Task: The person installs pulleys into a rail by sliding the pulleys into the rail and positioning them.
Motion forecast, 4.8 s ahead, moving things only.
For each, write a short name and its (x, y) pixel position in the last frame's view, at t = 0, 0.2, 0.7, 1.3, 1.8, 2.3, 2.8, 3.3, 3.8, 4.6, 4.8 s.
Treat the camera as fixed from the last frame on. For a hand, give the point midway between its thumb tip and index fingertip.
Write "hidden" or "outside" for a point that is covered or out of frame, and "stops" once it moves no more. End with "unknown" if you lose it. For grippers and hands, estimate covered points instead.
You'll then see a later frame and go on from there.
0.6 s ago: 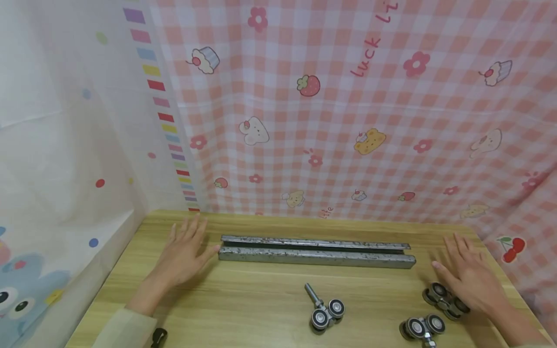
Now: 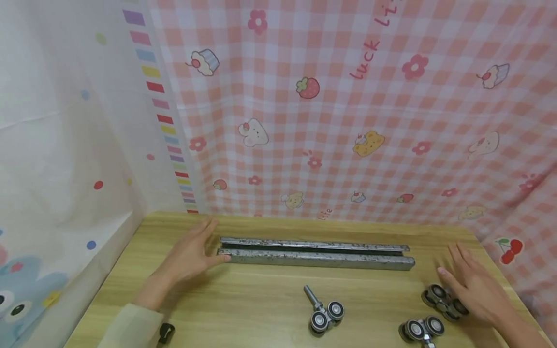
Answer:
left hand: (225, 234) (227, 237) (231, 243) stops
right hand: (436, 251) (437, 252) (438, 259) (437, 266) (437, 273) (436, 274) (433, 274) (434, 272) (440, 270) (445, 274) (446, 275)

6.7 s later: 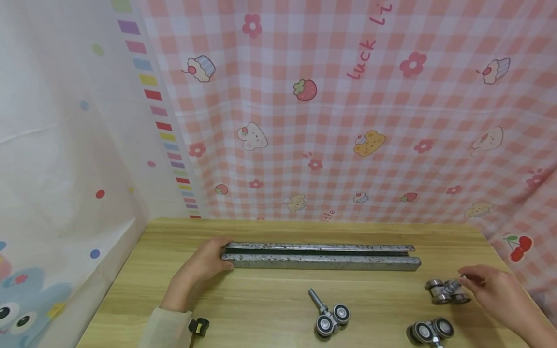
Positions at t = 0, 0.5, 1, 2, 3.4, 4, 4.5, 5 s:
four-wheel metal pulley with bolt: (447, 291) (453, 283) (457, 273) (451, 263) (433, 260) (429, 259) stops
right hand: (449, 270) (456, 263) (461, 252) (453, 242) (431, 241) (425, 241) stops

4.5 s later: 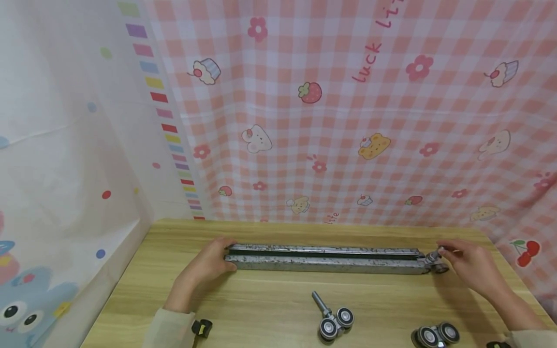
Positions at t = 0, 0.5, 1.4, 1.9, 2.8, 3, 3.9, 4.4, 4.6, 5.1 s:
four-wheel metal pulley with bolt: (432, 262) (431, 261) (420, 259) (414, 258) (396, 257) (392, 257) (378, 256) (370, 256) (366, 256) (357, 255)
right hand: (429, 242) (429, 242) (416, 242) (409, 242) (392, 244) (389, 244) (373, 244) (365, 244) (361, 244) (352, 244)

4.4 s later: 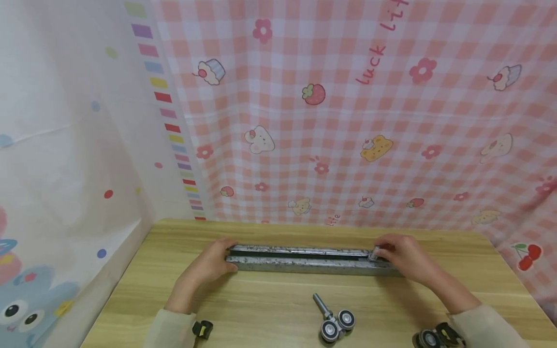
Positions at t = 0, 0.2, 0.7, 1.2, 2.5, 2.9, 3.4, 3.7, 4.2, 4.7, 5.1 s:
four-wheel metal pulley with bolt: (372, 258) (368, 258) (359, 257) (349, 257) (324, 256) (318, 256) (309, 256) (306, 256) (299, 255) (293, 255) (292, 255)
right hand: (367, 246) (363, 246) (353, 246) (344, 247) (320, 245) (315, 245) (307, 245) (303, 245) (295, 244) (289, 243) (289, 243)

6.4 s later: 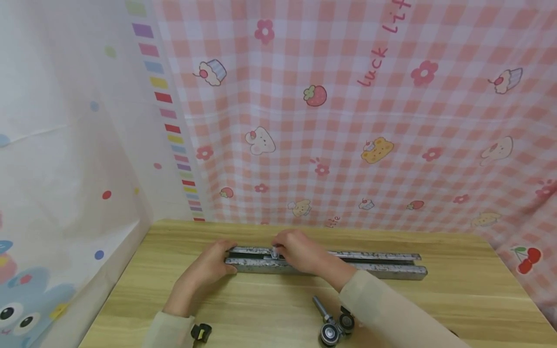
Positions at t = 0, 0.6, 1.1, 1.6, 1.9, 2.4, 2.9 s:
right hand: (271, 245) (264, 244) (263, 244) (277, 234) (296, 227) (336, 231) (378, 244)

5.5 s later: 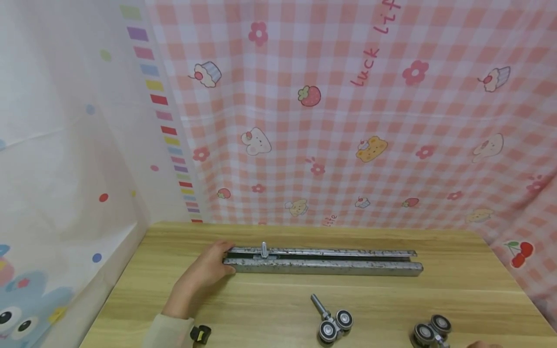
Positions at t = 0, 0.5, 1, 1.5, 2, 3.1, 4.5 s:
four-wheel metal pulley with bolt: hidden hidden hidden (414, 316) (419, 314) (444, 299) (459, 277)

